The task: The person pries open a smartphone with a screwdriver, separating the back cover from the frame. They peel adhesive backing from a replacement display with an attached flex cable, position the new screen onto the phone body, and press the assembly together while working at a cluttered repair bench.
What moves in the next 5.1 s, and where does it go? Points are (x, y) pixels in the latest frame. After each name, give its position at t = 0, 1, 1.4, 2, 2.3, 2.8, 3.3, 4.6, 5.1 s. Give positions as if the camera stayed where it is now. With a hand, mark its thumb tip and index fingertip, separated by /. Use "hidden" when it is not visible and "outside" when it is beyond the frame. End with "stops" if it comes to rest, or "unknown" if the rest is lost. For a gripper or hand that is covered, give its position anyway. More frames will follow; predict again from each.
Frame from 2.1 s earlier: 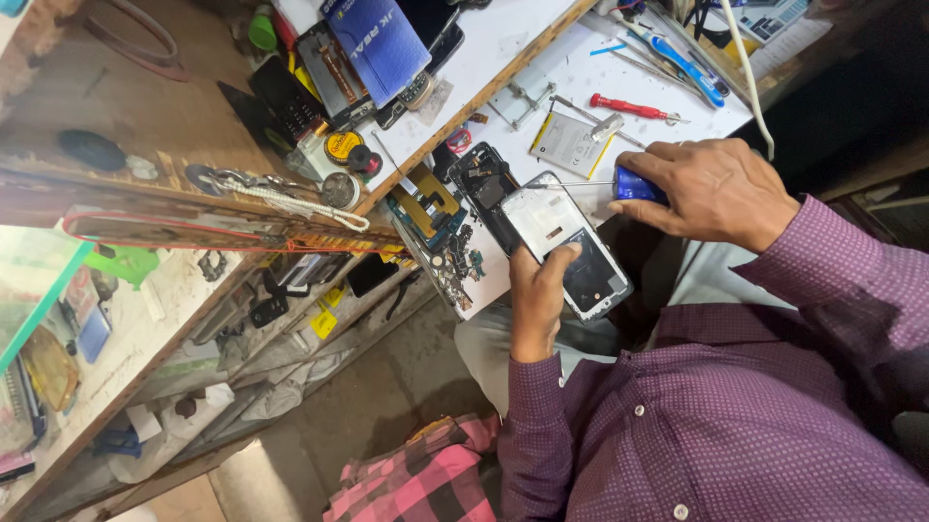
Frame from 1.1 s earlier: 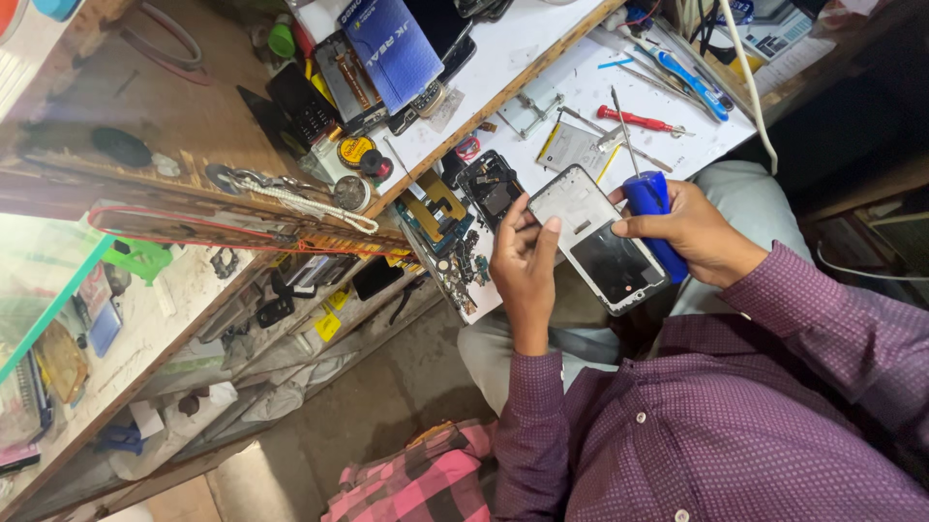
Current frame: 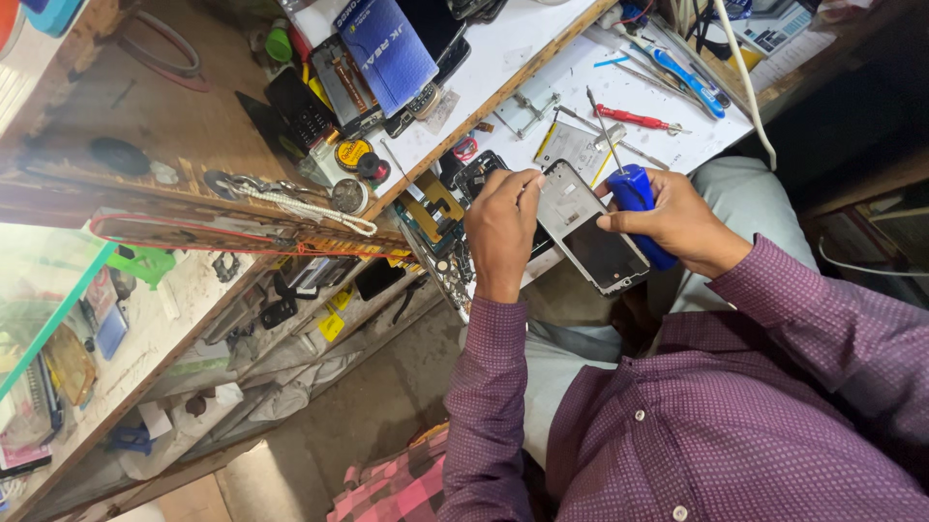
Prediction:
silver smartphone frame with black patch: (586, 226) (587, 220) (588, 221) (590, 212) (592, 214) (587, 212) (587, 217) (570, 203) (555, 239)
blue electric rotary tool with thin metal shaft: (640, 212) (642, 205) (643, 206) (635, 198) (638, 199) (640, 200) (636, 200) (669, 201) (677, 208)
left hand: (538, 177)/(535, 171) (529, 168)/(524, 166) (542, 172)/(538, 166) (544, 169)/(537, 171) (540, 169)/(536, 163) (544, 163)/(540, 152) (539, 173)/(534, 157) (562, 205)/(544, 168) (550, 236)/(524, 186)
right hand: (604, 224)/(604, 201) (603, 218)/(605, 193) (604, 219)/(604, 195) (598, 212)/(598, 186) (600, 213)/(603, 187) (602, 209)/(605, 185) (599, 213)/(605, 188) (649, 165)/(636, 170) (663, 226)/(661, 180)

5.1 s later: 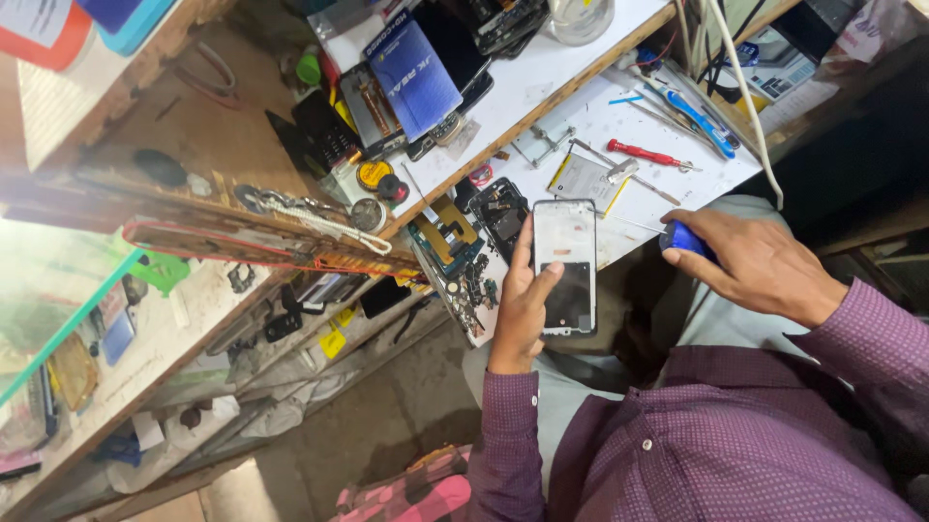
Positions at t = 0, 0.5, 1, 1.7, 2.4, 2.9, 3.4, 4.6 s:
silver smartphone frame with black patch: (565, 267) (585, 284) (586, 287) (581, 289) (585, 294) (587, 297) (587, 301) (595, 285)
blue electric rotary tool with thin metal shaft: (687, 242) (676, 235) (673, 239) (675, 239) (692, 228) (684, 219) (693, 220) (686, 233)
left hand: (560, 263)/(535, 214) (580, 284)/(564, 226) (581, 286)/(565, 231) (576, 288)/(560, 233) (579, 294)/(567, 237) (580, 296)/(570, 240) (580, 300)/(570, 244) (480, 273)/(556, 236)
right hand: (673, 259)/(670, 214) (664, 253)/(664, 210) (660, 258)/(662, 214) (660, 259)/(661, 211) (680, 252)/(671, 197) (672, 243)/(652, 180) (691, 245)/(666, 187) (646, 242)/(632, 209)

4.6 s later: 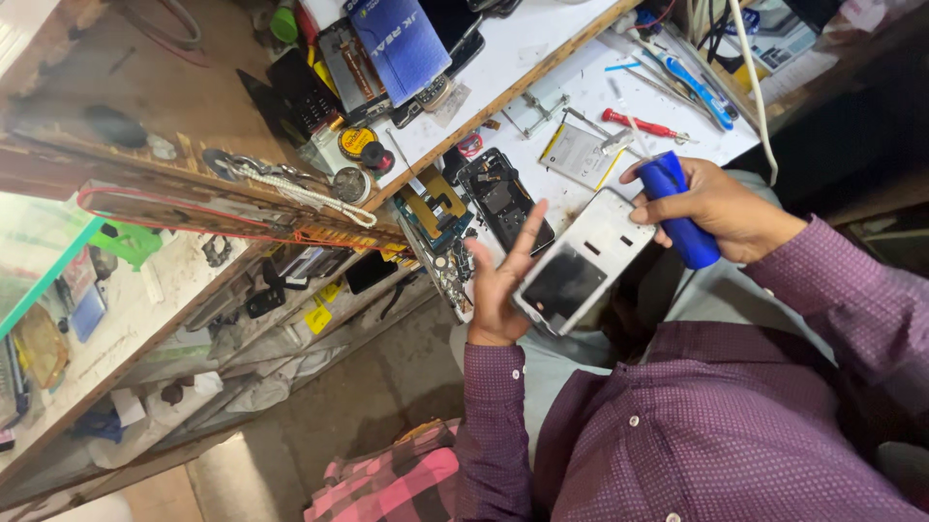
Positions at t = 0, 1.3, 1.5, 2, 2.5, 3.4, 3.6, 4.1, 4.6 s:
silver smartphone frame with black patch: (585, 261) (505, 215) (508, 215) (517, 217) (523, 219) (525, 222) (530, 224) stops
blue electric rotary tool with thin metal shaft: (678, 209) (667, 259) (664, 265) (675, 251) (676, 266) (671, 281) (677, 275) (686, 279) (689, 283)
left hand: (469, 248)/(547, 211) (514, 221)/(502, 189) (521, 224)/(513, 194) (527, 229)/(526, 199) (533, 233)/(532, 210) (535, 235)/(537, 215) (539, 235)/(545, 219) (544, 237)/(548, 219) (547, 238)/(552, 224)
right hand: (637, 218)/(625, 184) (647, 249)/(641, 223) (648, 274)/(644, 243) (656, 264)/(660, 222) (655, 273)/(660, 240) (651, 291)/(660, 253) (653, 286)/(666, 247) (658, 292)/(673, 254) (668, 295)/(679, 251)

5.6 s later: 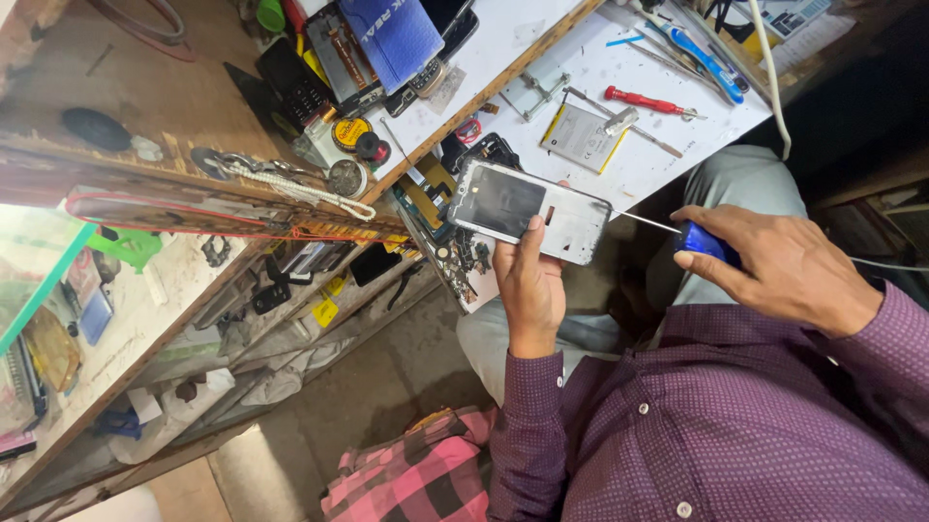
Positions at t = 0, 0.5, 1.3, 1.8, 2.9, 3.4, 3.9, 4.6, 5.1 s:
silver smartphone frame with black patch: (530, 213) (542, 214) (555, 217) (542, 218) (561, 218) (552, 221) (557, 224) (564, 227) (566, 231)
blue electric rotary tool with thin metal shaft: (704, 244) (683, 237) (662, 226) (691, 249) (641, 212) (693, 248) (690, 246) (682, 235) (696, 208)
left hand: (536, 222)/(535, 190) (549, 222)/(542, 190) (561, 225)/(562, 199) (550, 227)/(544, 197) (573, 231)/(574, 208) (558, 227)/(556, 201) (559, 231)/(560, 207) (565, 234)/(570, 209) (567, 239)/(571, 210)
right hand: (676, 263)/(683, 215) (663, 253)/(664, 207) (644, 242)/(649, 195) (670, 262)/(673, 218) (620, 224)/(627, 177) (671, 262)/(676, 218) (668, 261)/(674, 214) (664, 251)/(666, 203) (673, 228)/(677, 176)

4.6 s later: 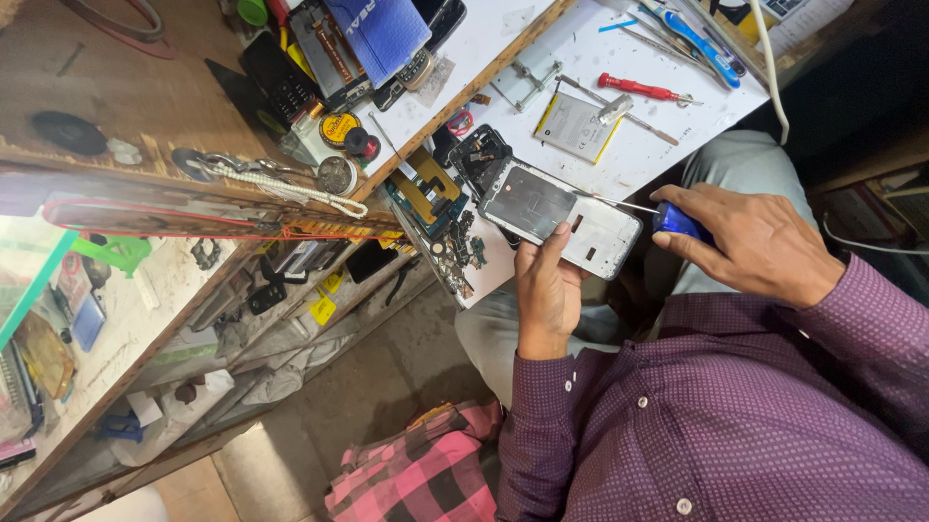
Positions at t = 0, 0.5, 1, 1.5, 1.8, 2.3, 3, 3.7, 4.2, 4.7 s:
silver smartphone frame with black patch: (560, 219) (563, 223) (566, 224) (569, 225) (570, 225) (572, 225) (570, 228) (577, 228) (578, 229) (584, 230)
blue electric rotary tool with thin metal shaft: (681, 223) (694, 196) (681, 218) (676, 209) (671, 205) (664, 197) (670, 186) (651, 182) stops
left hand: (562, 226)/(566, 200) (564, 231)/(568, 201) (567, 234)/(570, 208) (573, 234)/(574, 204) (574, 231)/(577, 203) (574, 232)/(578, 202) (573, 236)/(577, 206) (582, 237)/(587, 209) stops
right hand: (662, 241)/(664, 192) (671, 217)/(675, 164) (664, 239)/(665, 190) (656, 230)/(652, 179) (651, 223)/(645, 173) (643, 217)/(640, 168) (647, 208)/(644, 153) (630, 207)/(630, 151) stops

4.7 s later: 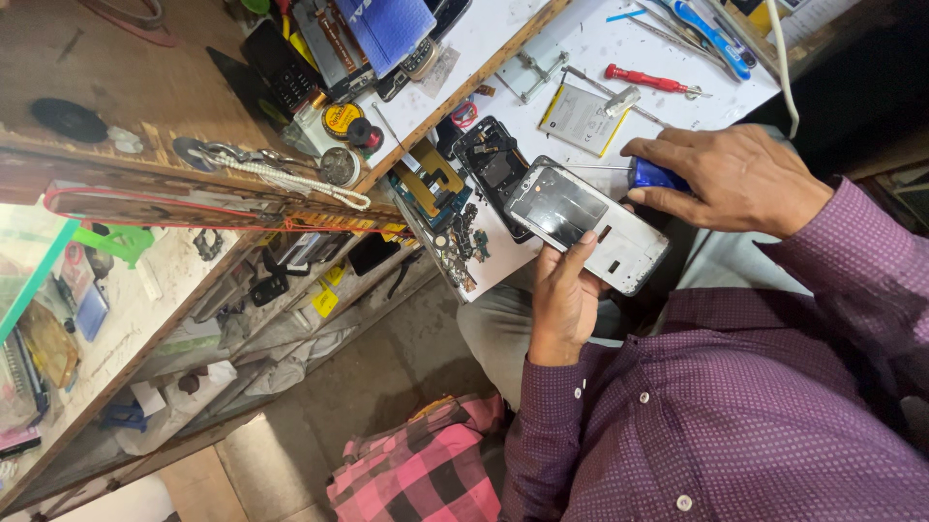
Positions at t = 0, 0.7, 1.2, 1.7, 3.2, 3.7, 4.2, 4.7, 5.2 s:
silver smartphone frame with black patch: (588, 225) (557, 254) (546, 266) (546, 267) (530, 205) (549, 164) (565, 189) (559, 173) (569, 178)
blue electric rotary tool with thin metal shaft: (658, 175) (682, 117) (662, 84) (659, 104) (653, 47) stops
small red screwdriver: (649, 78) (649, 78) (644, 38) (651, 42) (673, 27) stops
thin metal pry spatula: (623, 100) (623, 100) (623, 100) (586, 63) hidden hidden hidden hidden hidden
left hand: (588, 235)/(592, 205) (558, 260)/(560, 233) (547, 272)/(555, 245) (546, 272)/(550, 247) (536, 212)/(535, 198) (525, 196)/(515, 167) (490, 214)/(524, 174) (504, 218)/(513, 169) (500, 214)/(522, 172)
right hand: (637, 200)/(637, 144) (621, 103)/(634, 82) (609, 90)/(630, 54) (596, 92)/(624, 72) (595, 209)/(581, 203) (608, 186)/(603, 170) (620, 156)/(616, 145) (615, 136)/(602, 107) (615, 142)/(607, 114)

